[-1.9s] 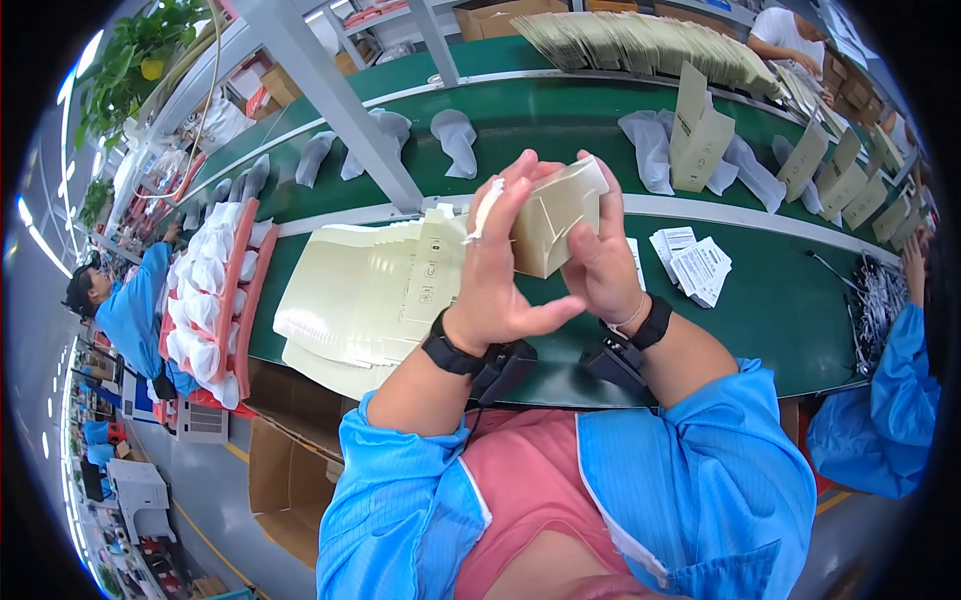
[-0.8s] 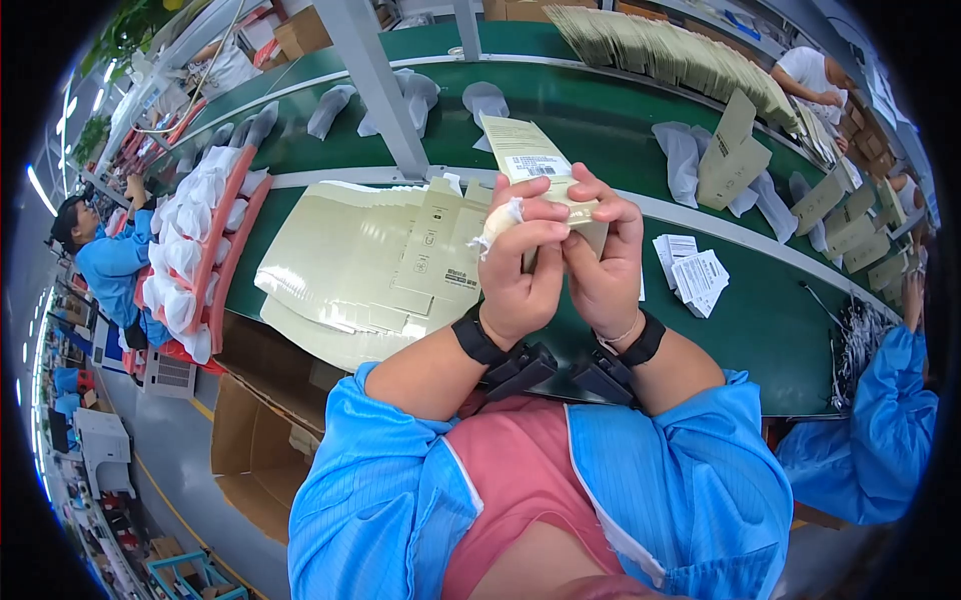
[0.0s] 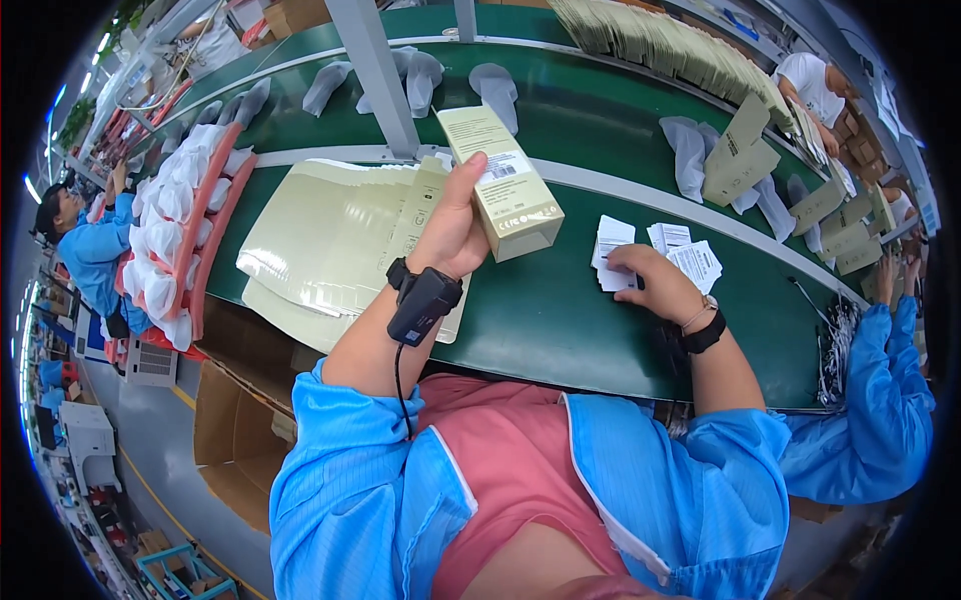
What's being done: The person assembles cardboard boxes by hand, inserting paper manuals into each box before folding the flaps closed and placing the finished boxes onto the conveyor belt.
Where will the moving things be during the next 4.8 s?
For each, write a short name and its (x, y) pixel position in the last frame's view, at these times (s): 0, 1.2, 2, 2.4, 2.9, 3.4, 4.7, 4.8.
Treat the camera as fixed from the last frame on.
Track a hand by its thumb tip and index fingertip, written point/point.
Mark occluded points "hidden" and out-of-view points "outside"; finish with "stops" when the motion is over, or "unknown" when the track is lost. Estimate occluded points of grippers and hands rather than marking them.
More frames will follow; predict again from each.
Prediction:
pale green cardboard box: (500, 180) (522, 231) (651, 123) (722, 148) stops
pale green cardboard box: hidden hidden (442, 253) (476, 257) (559, 193) hidden (642, 246) (597, 240)
white paper manual: (614, 247) (649, 209) hidden hidden hidden hidden hidden hidden
left hand: (474, 153)/(501, 150) (519, 231)/(489, 171) (453, 263)/(438, 178) (466, 255)/(455, 163) (488, 173)/(472, 136) (585, 260)/(575, 129) (526, 179)/(551, 137) (525, 179)/(555, 153)
right hand: (624, 301)/(611, 260) (668, 210)/(654, 194) (662, 124)/(669, 106) (552, 236)/(556, 183) (557, 197)/(576, 141) (602, 245)/(596, 152) (566, 249)/(580, 232) (566, 256)/(575, 234)

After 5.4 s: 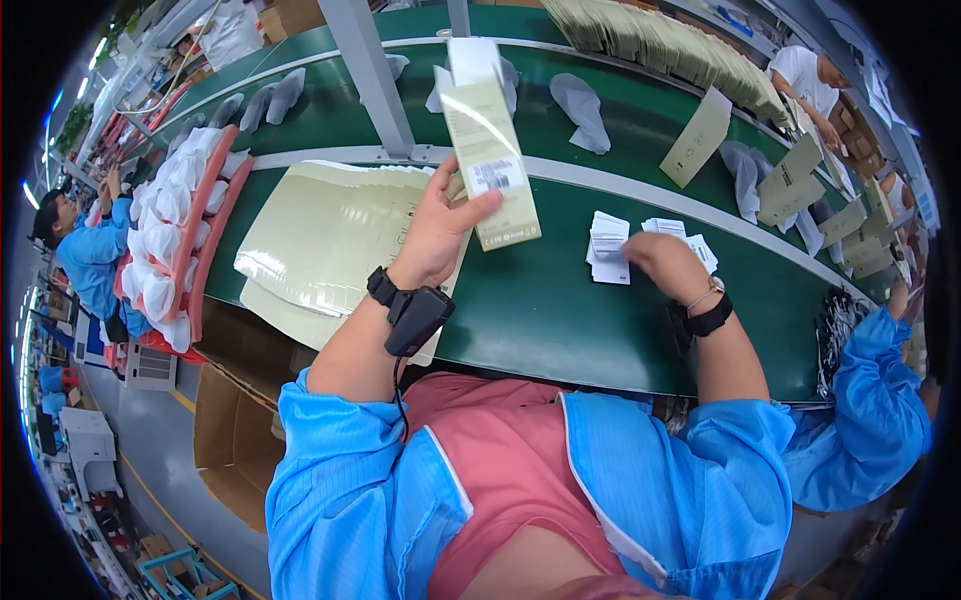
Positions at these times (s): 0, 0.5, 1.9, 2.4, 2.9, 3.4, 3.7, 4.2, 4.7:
pale green cardboard box: (486, 153) (556, 197) (790, 161) stops
pale green cardboard box: hidden (443, 231) (439, 230) (420, 176) (404, 262) (510, 196) (551, 191) (542, 178) (486, 160)
left hand: (497, 192)/(470, 153) (546, 265)/(527, 180) (433, 176)/(405, 151) (461, 173)/(420, 106) (516, 292)/(429, 183) (533, 214)/(517, 167) (542, 215)/(563, 201) (533, 194)/(501, 127) (476, 162)/(457, 147)
right hand: (632, 268)/(619, 258) (611, 156)/(596, 145) (658, 130)/(673, 88) (496, 217)/(517, 116) (553, 245)/(544, 137) (580, 228)/(561, 148) (578, 212)/(576, 150) (553, 234)/(567, 184) (614, 292)/(601, 247)

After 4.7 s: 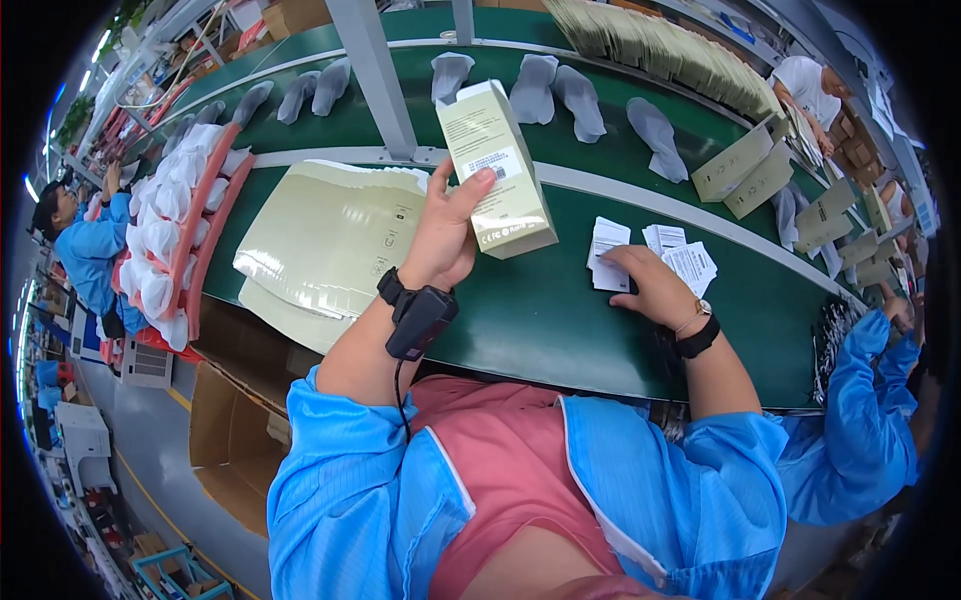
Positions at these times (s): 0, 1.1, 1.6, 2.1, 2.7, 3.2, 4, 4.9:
pale green cardboard box: (497, 169) (586, 179) (609, 161) (630, 185) (645, 163) (752, 128) (761, 152) (761, 152)
pale green cardboard box: hidden hidden hidden hidden (520, 211) (505, 217) (505, 216) (628, 179)
white paper manual: (610, 252) (582, 270) (582, 270) (614, 188) hidden hidden hidden hidden
left hand: (486, 171)/(466, 154) (564, 172)/(567, 168) (586, 170)/(573, 160) (607, 236)/(596, 175) (597, 218)/(589, 164) (526, 183)/(520, 160) (505, 227)/(475, 157) (610, 200)/(570, 143)
right hand: (618, 301)/(606, 257) (622, 229)/(615, 195) (653, 211)/(646, 183) (735, 168)/(742, 151) (677, 176)/(684, 166) (759, 145)/(761, 142) (689, 169)/(689, 146) (620, 223)/(633, 153)

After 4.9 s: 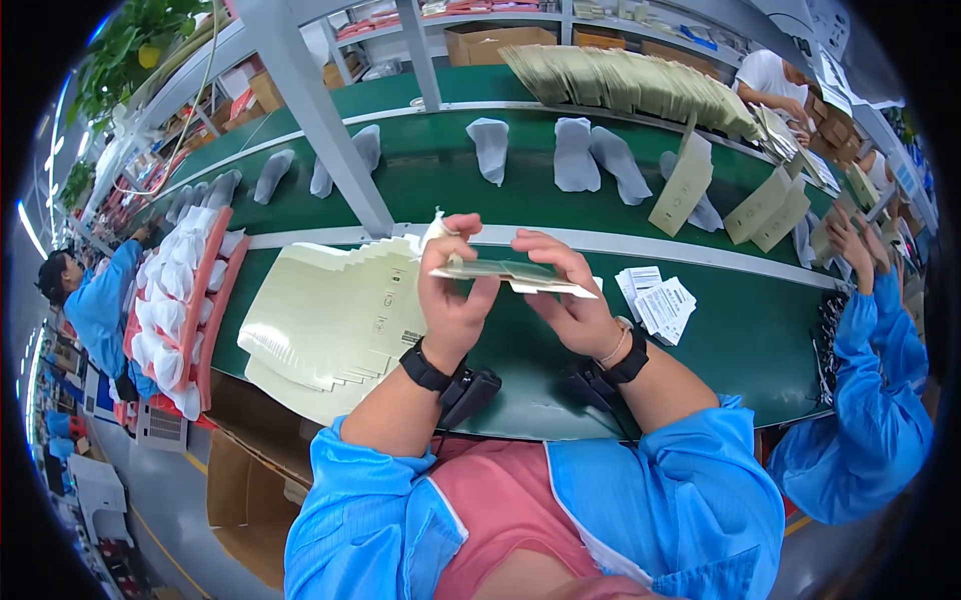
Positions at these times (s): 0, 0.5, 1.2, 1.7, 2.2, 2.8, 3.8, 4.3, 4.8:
pale green cardboard box: (510, 276) (487, 272) (487, 261) (493, 247) (483, 240) (473, 249) (508, 234) (510, 243) (601, 177)
white paper manual: (585, 294) (585, 294) (585, 294) (585, 294) (585, 294) (585, 294) (596, 241) hidden hidden
left hand: (511, 289)/(471, 242) (491, 322)/(456, 238) (495, 299)/(503, 283) (491, 277)/(474, 238) (470, 249)/(492, 243) (465, 250)/(485, 242) (518, 289)/(486, 232) (523, 302)/(494, 237) (459, 281)/(448, 250)
right hand: (527, 305)/(528, 241) (506, 296)/(514, 226) (508, 295)/(508, 252) (509, 287)/(505, 269) (506, 290)/(492, 282) (507, 297)/(496, 276) (610, 243)/(601, 238) (536, 241)/(531, 221) (618, 168)/(624, 149)

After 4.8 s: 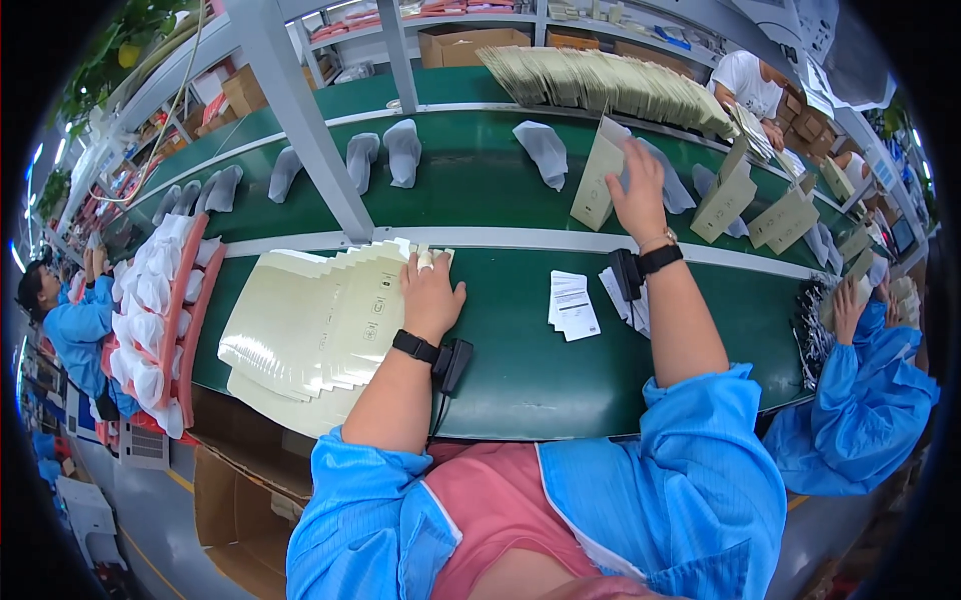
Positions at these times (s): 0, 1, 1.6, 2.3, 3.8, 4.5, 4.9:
pale green cardboard box: (601, 177) (641, 193) stops
pale green cardboard box: (416, 307) (506, 231) (515, 254) (480, 281) (442, 276) (424, 284) (433, 326)
white paper manual: (572, 304) (572, 304) hidden hidden hidden (548, 299) hidden
left hand: (454, 285)/(442, 253) (513, 279)/(473, 209) (500, 279)/(500, 250) (504, 298)/(484, 270) (438, 257)/(412, 234) (448, 267)/(417, 234) (492, 310)/(447, 248)
right hand: (614, 168)/(621, 149) (546, 238)/(546, 216) (553, 252)/(548, 199) (513, 299)/(520, 221) (515, 317)/(480, 294) (572, 302)/(561, 298) (501, 269)/(485, 258)

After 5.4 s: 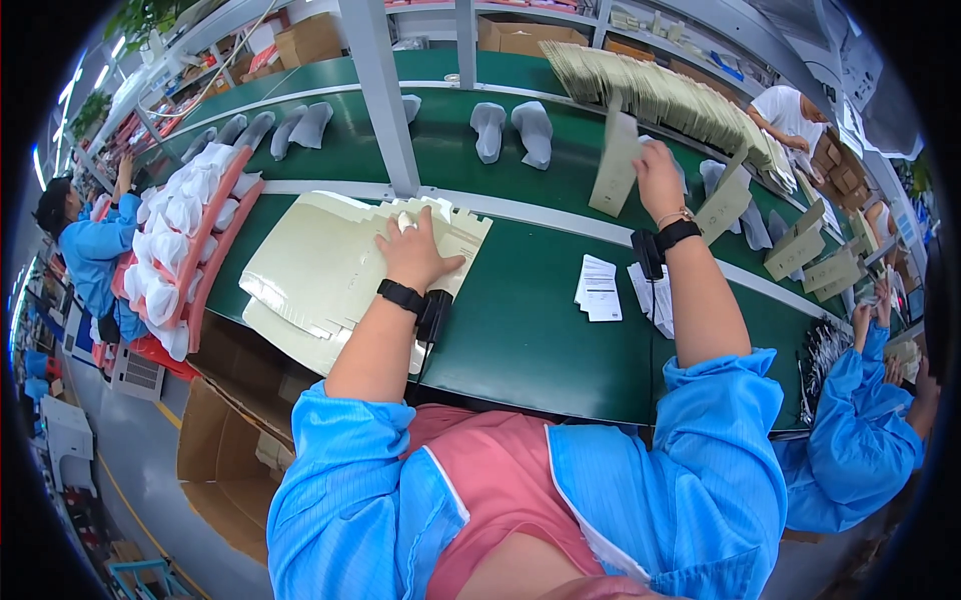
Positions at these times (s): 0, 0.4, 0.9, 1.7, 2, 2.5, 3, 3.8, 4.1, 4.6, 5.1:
pale green cardboard box: (614, 162) (688, 160) stops
pale green cardboard box: (447, 273) (447, 276) (478, 257) (598, 208) (618, 224) (610, 243) (581, 222) (573, 224) (572, 212) (556, 201) (463, 176)
left hand: (456, 260)/(428, 205) (457, 267)/(427, 203) (475, 227)/(445, 185) (590, 219)/(553, 172) (614, 276)/(610, 188) (623, 291)/(610, 221) (577, 241)/(598, 210) (564, 243)/(580, 214) (553, 216)/(547, 177) (535, 200)/(548, 199) (479, 219)/(440, 187)
right hand: (635, 158)/(640, 149) (595, 216)/(594, 188) (526, 250)/(543, 208) (611, 240)/(634, 191) (639, 265)/(651, 181) (641, 275)/(658, 200) (601, 255)/(601, 197) (585, 249)/(587, 218) (585, 250)/(579, 227) (564, 258)/(549, 239) (582, 301)/(569, 262)

